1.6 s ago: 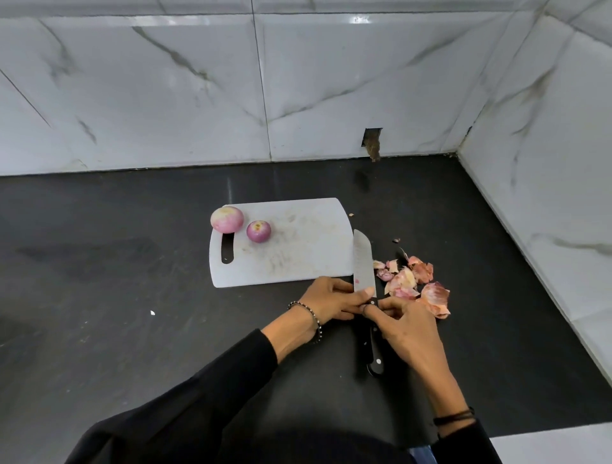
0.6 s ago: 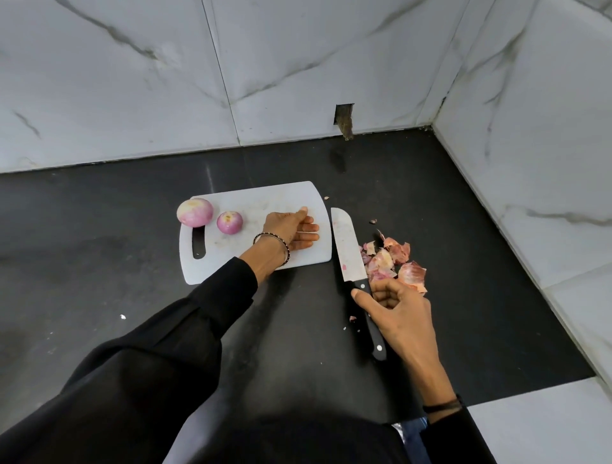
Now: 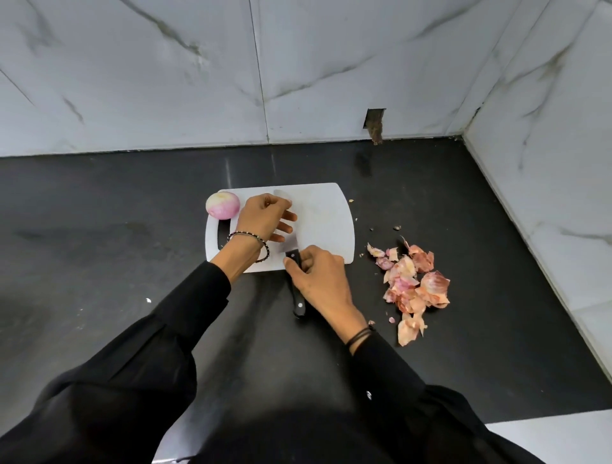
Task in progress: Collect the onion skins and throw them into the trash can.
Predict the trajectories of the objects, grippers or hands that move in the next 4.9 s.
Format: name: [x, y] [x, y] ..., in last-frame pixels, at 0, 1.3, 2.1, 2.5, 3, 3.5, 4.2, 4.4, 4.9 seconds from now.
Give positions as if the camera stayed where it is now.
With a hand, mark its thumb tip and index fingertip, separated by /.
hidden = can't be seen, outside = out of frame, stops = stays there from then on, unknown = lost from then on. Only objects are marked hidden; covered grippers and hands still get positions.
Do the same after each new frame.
pile of onion skins: [411, 285] [425, 289] [424, 289] [421, 299] [421, 299] [421, 299] [420, 321] [424, 322] [424, 312]
left hand: [285, 200]/[289, 206] [322, 220]/[321, 219] [328, 230]/[325, 226] [334, 239]/[333, 235] [370, 230]/[369, 211] [384, 246]/[383, 223] [400, 264]/[404, 257] [417, 267]/[423, 257] [425, 299]/[433, 285]
right hand: [288, 256]/[296, 263] [346, 248]/[385, 233] [334, 242]/[359, 221] [330, 284]/[361, 254] [387, 212]/[398, 204] [416, 227]/[391, 225] [424, 310]/[427, 275] [414, 357]/[448, 287] [403, 323]/[432, 290]

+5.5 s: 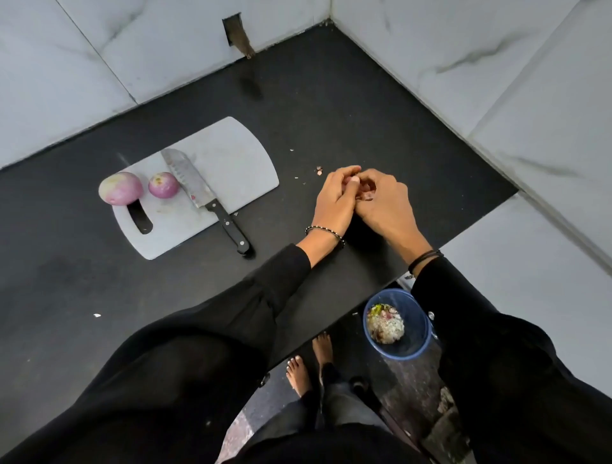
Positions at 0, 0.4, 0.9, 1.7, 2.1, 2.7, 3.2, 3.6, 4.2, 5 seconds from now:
pile of onion skins: [365, 192] [414, 200] [486, 264] [415, 319] [399, 322] [386, 324] stops
left hand: [353, 181]/[360, 171] [407, 188]/[417, 181] [486, 247]/[495, 238] [428, 303]/[434, 300] [418, 305]/[422, 311] [423, 307]/[430, 309] [472, 284]/[477, 277] [381, 236]/[368, 213] [311, 189]/[288, 157] [250, 232]/[235, 195]
right hand: [355, 194]/[351, 183] [403, 205]/[400, 191] [479, 266]/[478, 248] [426, 318]/[425, 305] [420, 318]/[416, 307] [432, 318]/[424, 312] [476, 277]/[473, 270] [392, 234]/[393, 204] [317, 177]/[312, 148] [289, 199]/[278, 181]

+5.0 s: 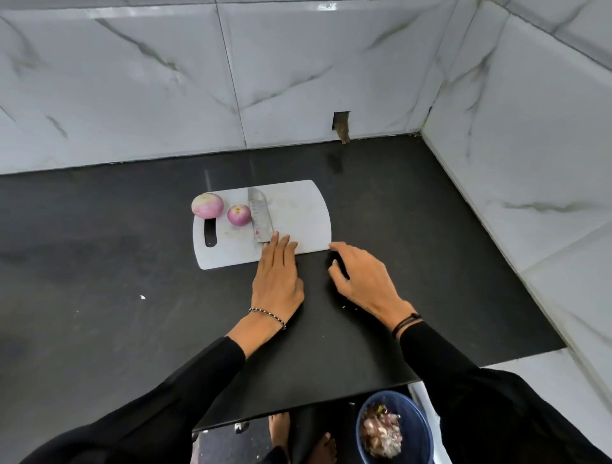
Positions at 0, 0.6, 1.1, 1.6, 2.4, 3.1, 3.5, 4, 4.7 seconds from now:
small onion skin scraps: [397, 310] [397, 310] [397, 310] [388, 306] [374, 300] [381, 305] [368, 305] [368, 305] hidden
left hand: [290, 279]/[291, 243] [281, 283]/[273, 251] [293, 283]/[293, 256] [314, 282]/[318, 263] [342, 277]/[343, 242] [356, 331]/[365, 286] [356, 335]/[360, 287] [352, 314]/[354, 270] [317, 312]/[318, 276]
right hand: [335, 265]/[331, 246] [318, 278]/[318, 261] [314, 271]/[340, 250] [339, 268]/[372, 249] [378, 282]/[390, 251] [389, 331]/[388, 285] [371, 338]/[378, 293] [369, 312]/[365, 273] [338, 329]/[356, 299]

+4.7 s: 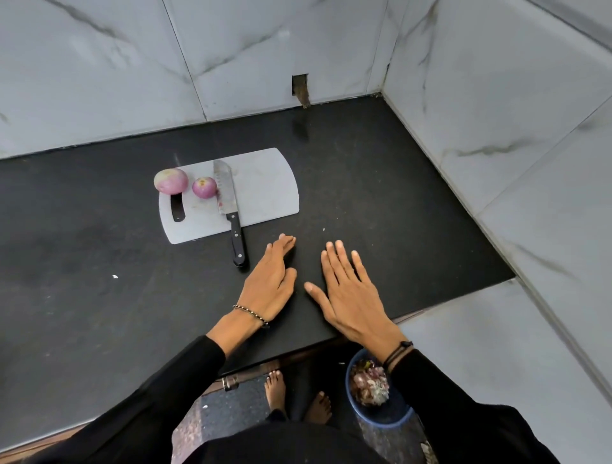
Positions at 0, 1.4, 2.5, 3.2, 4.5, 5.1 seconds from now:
small onion skin scraps: hidden [331, 262] hidden [416, 293] hidden hidden
left hand: [289, 271]/[287, 237] [293, 271]/[295, 243] [305, 267]/[309, 244] [353, 301]/[368, 282] [375, 380]/[388, 370] [421, 367]/[429, 350]
right hand: [310, 283]/[326, 256] [315, 278]/[347, 249] [329, 256]/[335, 257] [400, 273]/[397, 281] [418, 377]/[420, 376] [420, 357]/[415, 351]

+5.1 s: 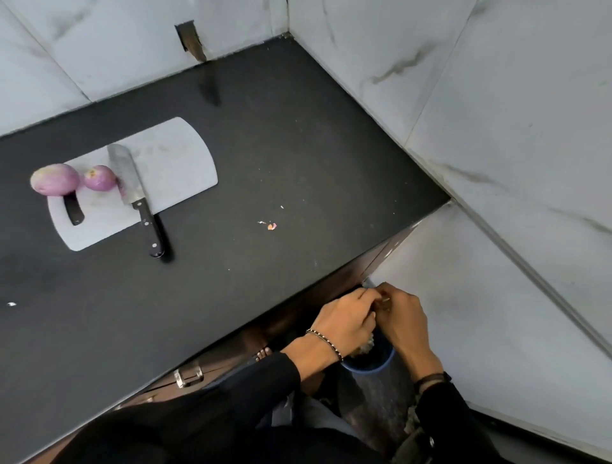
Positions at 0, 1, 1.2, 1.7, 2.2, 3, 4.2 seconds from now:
left hand: [372, 310]/[379, 292] [233, 255]/[232, 241] [233, 255]/[231, 242] [234, 246]/[234, 234] [234, 244]/[234, 234] [236, 235]/[235, 224] [351, 311]/[361, 303]
right hand: [376, 300]/[370, 296] [246, 237]/[275, 196] [255, 237]/[277, 193] [253, 253]/[269, 212] [253, 232]/[259, 216] [252, 212]/[259, 201] [399, 325]/[395, 325]

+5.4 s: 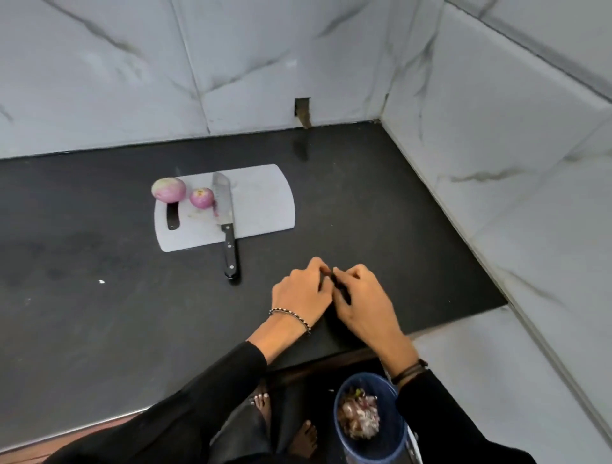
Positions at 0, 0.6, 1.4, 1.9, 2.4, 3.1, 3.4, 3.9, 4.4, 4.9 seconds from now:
kitchen knife with black handle: [226, 224] [226, 224] [226, 224] [226, 224] [226, 224] [226, 221] [263, 210] [276, 203] stops
large pale pink peeled onion: [168, 189] [168, 189] [168, 189] [168, 189] [168, 189] [168, 189] [168, 189] [168, 189] [176, 192] [191, 196]
small purple peeled onion: [202, 197] [202, 197] [202, 197] [202, 197] [202, 197] [202, 197] [202, 197] [202, 197] [210, 195] [223, 197]
left hand: [328, 273]/[327, 267] [294, 268]/[295, 264] [395, 358]/[400, 359] [405, 383]/[405, 379] [375, 299]/[374, 297] [188, 235]/[191, 231] [177, 225]/[182, 223] [181, 198]/[146, 182] [191, 199]/[165, 182] [206, 208]/[187, 184]
right hand: [331, 286]/[331, 271] [314, 259]/[319, 263] [409, 351]/[408, 368] [424, 411]/[413, 404] [373, 308]/[366, 302] [221, 242]/[234, 227] [260, 229]/[270, 221] [203, 207]/[217, 187] [198, 203]/[210, 179] [215, 207]/[222, 183]

